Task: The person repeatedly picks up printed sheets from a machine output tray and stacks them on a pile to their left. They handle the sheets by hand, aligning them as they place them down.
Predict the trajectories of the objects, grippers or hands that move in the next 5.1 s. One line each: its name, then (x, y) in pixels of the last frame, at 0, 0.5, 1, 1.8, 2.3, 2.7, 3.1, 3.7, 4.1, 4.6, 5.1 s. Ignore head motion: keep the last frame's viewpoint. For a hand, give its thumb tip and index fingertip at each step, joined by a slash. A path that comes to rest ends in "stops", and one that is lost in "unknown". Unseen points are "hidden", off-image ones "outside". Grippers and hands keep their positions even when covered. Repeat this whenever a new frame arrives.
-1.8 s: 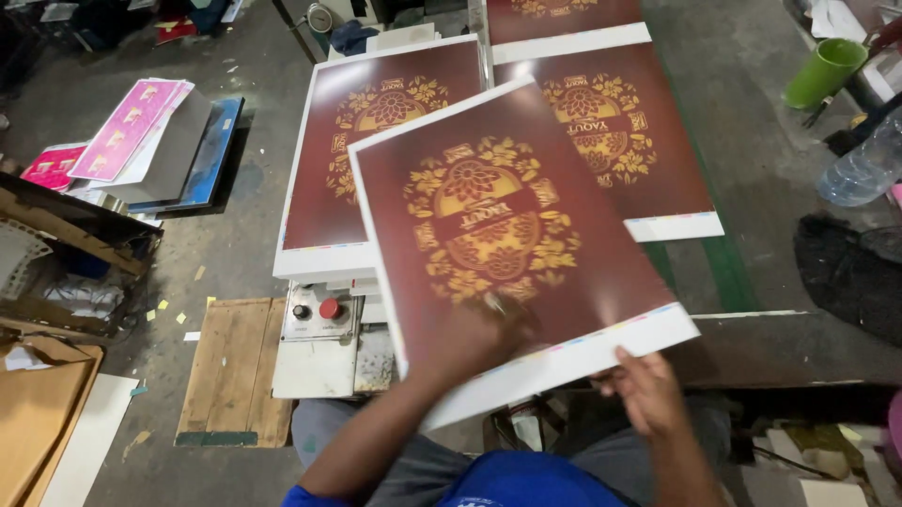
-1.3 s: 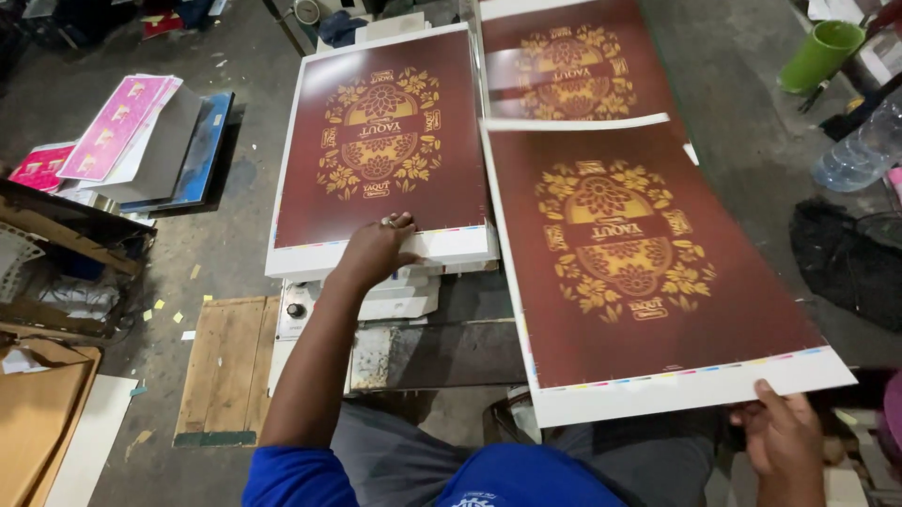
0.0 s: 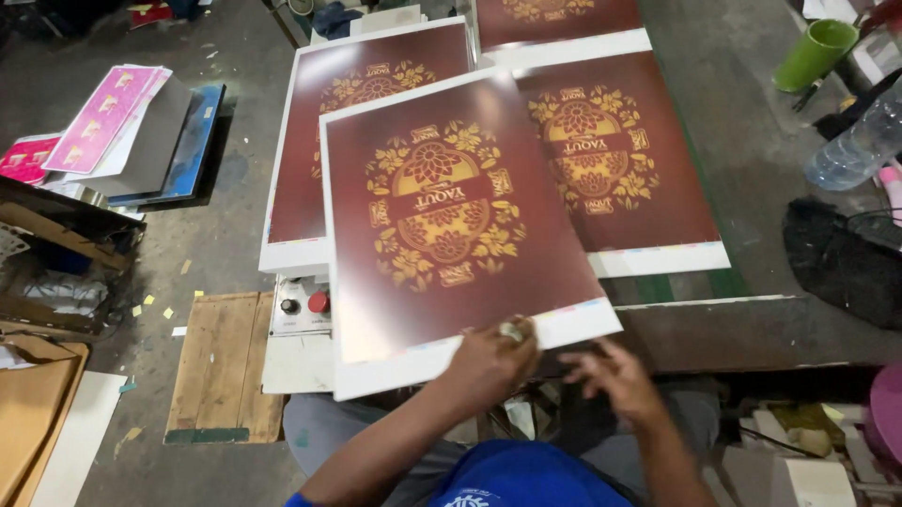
maroon and gold printed sheet: (443, 200) (532, 218) (619, 246) (598, 182) (557, 63) (557, 63) (557, 63) (557, 63) (557, 63) (557, 63) hidden
maroon and gold printed sheet: (374, 80) (374, 80) (370, 127) (384, 189) (425, 237) (536, 239) (606, 255) (586, 220) (544, 61) stops
maroon and gold printed sheet: hidden hidden hidden (356, 88) (356, 88) (356, 88) (360, 128) (380, 172) (375, 212) (462, 250) (591, 246)
left hand: (535, 350)/(532, 333) (446, 254)/(443, 248) (409, 244)/(406, 233) (440, 305)/(441, 289) (557, 375)/(558, 357) (428, 237)/(421, 224) (412, 250)/(405, 220) (429, 270)/(428, 264) (476, 326)/(473, 314) (534, 341)/(528, 318) (421, 255)/(412, 223)
right hand: (587, 358)/(578, 335) (684, 347)/(681, 340) (762, 391)/(763, 375) (711, 311)/(707, 305) (581, 350)/(571, 344) (709, 361)/(710, 345) (762, 398)/(764, 385) (717, 351)/(722, 339) (689, 329)/(698, 314) (614, 352)/(606, 349) (749, 385)/(745, 375)

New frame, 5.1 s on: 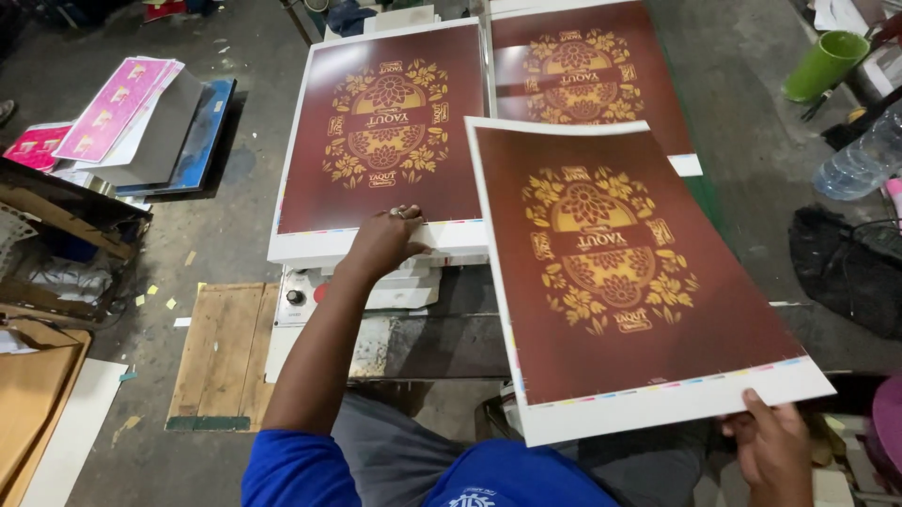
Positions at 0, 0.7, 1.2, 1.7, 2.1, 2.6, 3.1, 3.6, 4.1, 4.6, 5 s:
maroon and gold printed sheet: (603, 242) (614, 217) (570, 56) (570, 56) (570, 56) (570, 56) (570, 56) (570, 56) hidden hidden hidden
maroon and gold printed sheet: (385, 120) (409, 156) (441, 193) (512, 219) (606, 235) (621, 245) (603, 192) (567, 65) stops
maroon and gold printed sheet: hidden (402, 56) (402, 56) (402, 56) (402, 56) (393, 118) (408, 180) (468, 219) (578, 232) (621, 248) (600, 225)
maroon and gold printed sheet: hidden hidden hidden hidden hidden hidden (388, 85) (388, 85) (388, 85) (378, 120) (396, 158)
left hand: (428, 251)/(420, 219) (434, 265)/(432, 259) (512, 337)/(508, 324) (492, 287)/(488, 275) (423, 251)/(411, 216) (395, 207)/(398, 213) (449, 288)/(448, 280) (569, 375)/(557, 358) (428, 253)/(410, 211) (401, 216)/(399, 215) (421, 257)/(418, 256)
right hand: (750, 391)/(746, 381) (727, 358)/(727, 349) (645, 347)/(642, 329) (659, 354)/(651, 348) (752, 390)/(749, 379) (756, 405)/(756, 395) (718, 337)/(717, 321) (587, 356)/(576, 346) (726, 379)/(721, 368) (761, 403)/(755, 399) (715, 364)/(712, 356)

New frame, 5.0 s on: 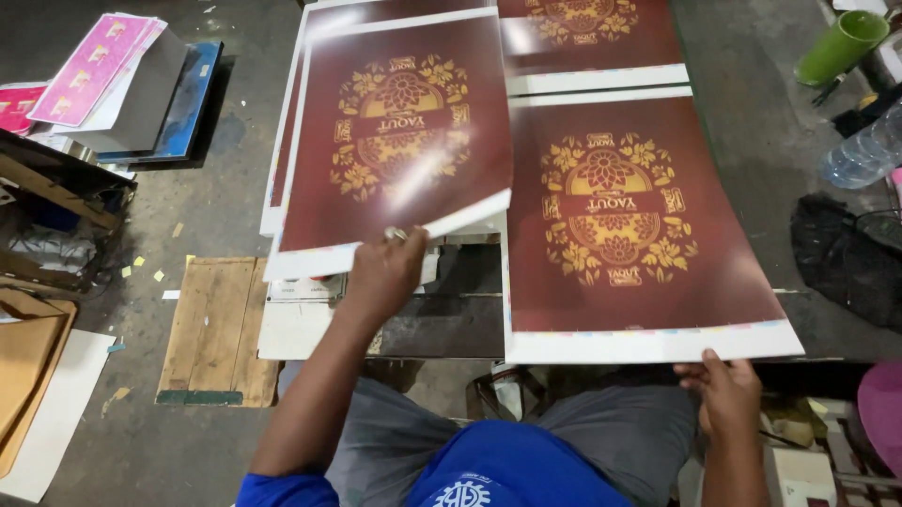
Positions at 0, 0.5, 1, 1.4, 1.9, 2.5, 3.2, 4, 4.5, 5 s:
maroon and gold printed sheet: (610, 206) (590, 7) (590, 7) (590, 7) (590, 7) (590, 7) (590, 7) hidden hidden hidden
maroon and gold printed sheet: (400, 127) hidden (502, 207) (603, 204) (631, 228) (616, 166) (549, 7) stops
maroon and gold printed sheet: (395, 11) (395, 11) (395, 11) (395, 11) (395, 11) (395, 11) (381, 119) (504, 189) (621, 209) (593, 124)
maroon and gold printed sheet: hidden hidden hidden hidden hidden hidden hidden (355, 78) (378, 101) (371, 111)
left hand: (418, 238)/(415, 237) (494, 321)/(486, 314) (525, 307)/(515, 298) (417, 206)/(401, 179) (423, 233)/(393, 193) (390, 225)/(394, 207) (385, 205)/(377, 210) (452, 253)/(449, 242) (420, 239)/(393, 211) (404, 223)/(392, 235)
right hand: (707, 351)/(704, 343) (650, 337)/(652, 322) (633, 340)/(626, 332) (729, 358)/(734, 345) (746, 372)/(753, 359) (697, 276)/(700, 268) (640, 341)/(639, 320) (621, 312)/(623, 298) (732, 345)/(738, 329) (678, 212)/(674, 208)

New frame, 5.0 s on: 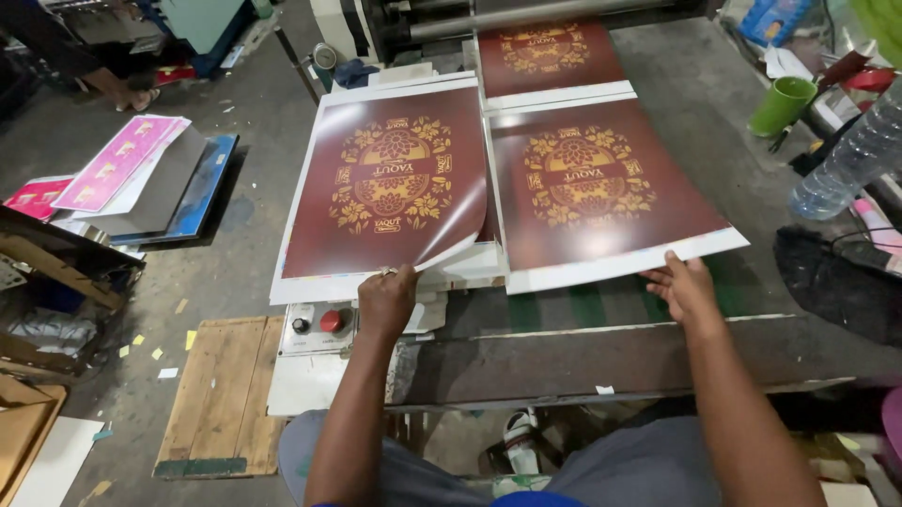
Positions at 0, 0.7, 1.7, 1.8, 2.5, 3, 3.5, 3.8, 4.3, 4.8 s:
maroon and gold printed sheet: (581, 172) (566, 115) (566, 115) (566, 115) (566, 115) (566, 115) hidden hidden hidden hidden
maroon and gold printed sheet: (392, 172) (435, 211) (608, 233) (601, 214) (523, 88) stops
maroon and gold printed sheet: hidden (308, 210) (392, 186) (393, 184) (460, 226) (591, 240) (611, 265) (598, 225) (557, 134) (557, 134)
maroon and gold printed sheet: hidden hidden hidden hidden (381, 162) (381, 162) (381, 162) (375, 177) (374, 231) (516, 211)
left hand: (417, 272)/(407, 283) (515, 337)/(517, 315) (418, 270)/(414, 269) (421, 272)/(415, 275) (548, 349)/(540, 332) (451, 285)/(410, 236) (431, 269)/(411, 238) (421, 251)/(413, 241) (507, 298)/(499, 291) (439, 252)/(438, 259)
right hand: (667, 251)/(662, 249) (537, 319)/(525, 309) (720, 336)/(724, 325) (707, 308)/(709, 299) (574, 350)/(559, 342) (751, 385)/(751, 367) (768, 394)/(772, 379) (743, 319)/(745, 306) (623, 325)/(617, 307) (667, 339)/(664, 330)

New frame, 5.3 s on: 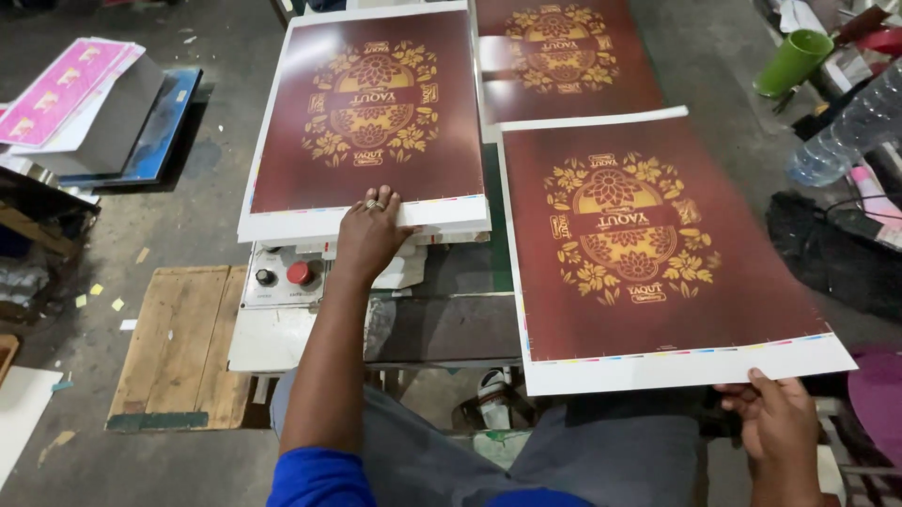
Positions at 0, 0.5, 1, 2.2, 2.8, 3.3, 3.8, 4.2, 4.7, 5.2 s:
maroon and gold printed sheet: (624, 223) (595, 201) (531, 26) (531, 26) (531, 26) (531, 26) hidden hidden hidden hidden
maroon and gold printed sheet: (371, 101) (376, 113) (417, 147) (622, 232) (589, 174) (532, 54) stops
maroon and gold printed sheet: hidden hidden (359, 34) (371, 100) (373, 116) (440, 175) (541, 198) (603, 236) (584, 232) (572, 157)
maroon and gold printed sheet: hidden hidden hidden hidden hidden (331, 94) (331, 94) (331, 94) (328, 111) (302, 143)
left hand: (417, 233)/(392, 194) (399, 212)/(392, 218) (488, 265)/(480, 260) (411, 216)/(403, 209) (425, 221)/(419, 230) (551, 348)/(530, 338) (440, 229)/(425, 200) (424, 226)/(415, 208) (401, 212)/(408, 205) (423, 223)/(423, 228)
right hand: (755, 370)/(748, 361) (709, 325)/(703, 317) (643, 308)/(637, 291) (756, 379)/(752, 366) (693, 289)/(689, 284) (568, 332)/(553, 329) (689, 341)/(694, 327) (750, 381)/(756, 364) (719, 357)/(725, 345) (687, 244)/(683, 236)

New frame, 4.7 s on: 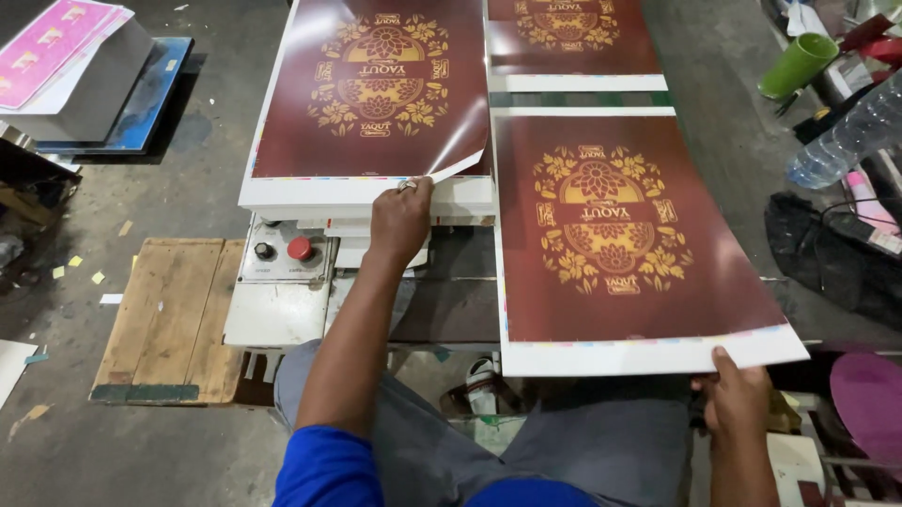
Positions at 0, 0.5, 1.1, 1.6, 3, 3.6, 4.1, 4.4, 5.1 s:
maroon and gold printed sheet: (606, 215) (597, 142) outside outside outside outside hidden hidden hidden
maroon and gold printed sheet: (381, 73) (385, 90) (396, 82) (530, 154) (575, 111) outside stops
maroon and gold printed sheet: hidden hidden (370, 10) (370, 10) (379, 76) (377, 68) (503, 125) (606, 167) (598, 115)
maroon and gold printed sheet: hidden hidden hidden hidden hidden hidden (371, 19) (371, 19) (432, 57)
left hand: (417, 192)/(424, 185) (441, 203)/(441, 207) (526, 265)/(517, 259) (437, 229)/(439, 212) (409, 191)/(413, 192) (412, 192)/(414, 183) (497, 237)/(490, 217) (453, 205)/(421, 162) (444, 216)/(420, 189)
right hand: (718, 350)/(724, 339) (694, 239)/(690, 231) (572, 280)/(555, 266) (676, 298)/(674, 288) (681, 196)/(671, 196) (590, 187)/(584, 184) (609, 265)/(607, 259) (693, 306)/(690, 301) (658, 208)/(652, 209)

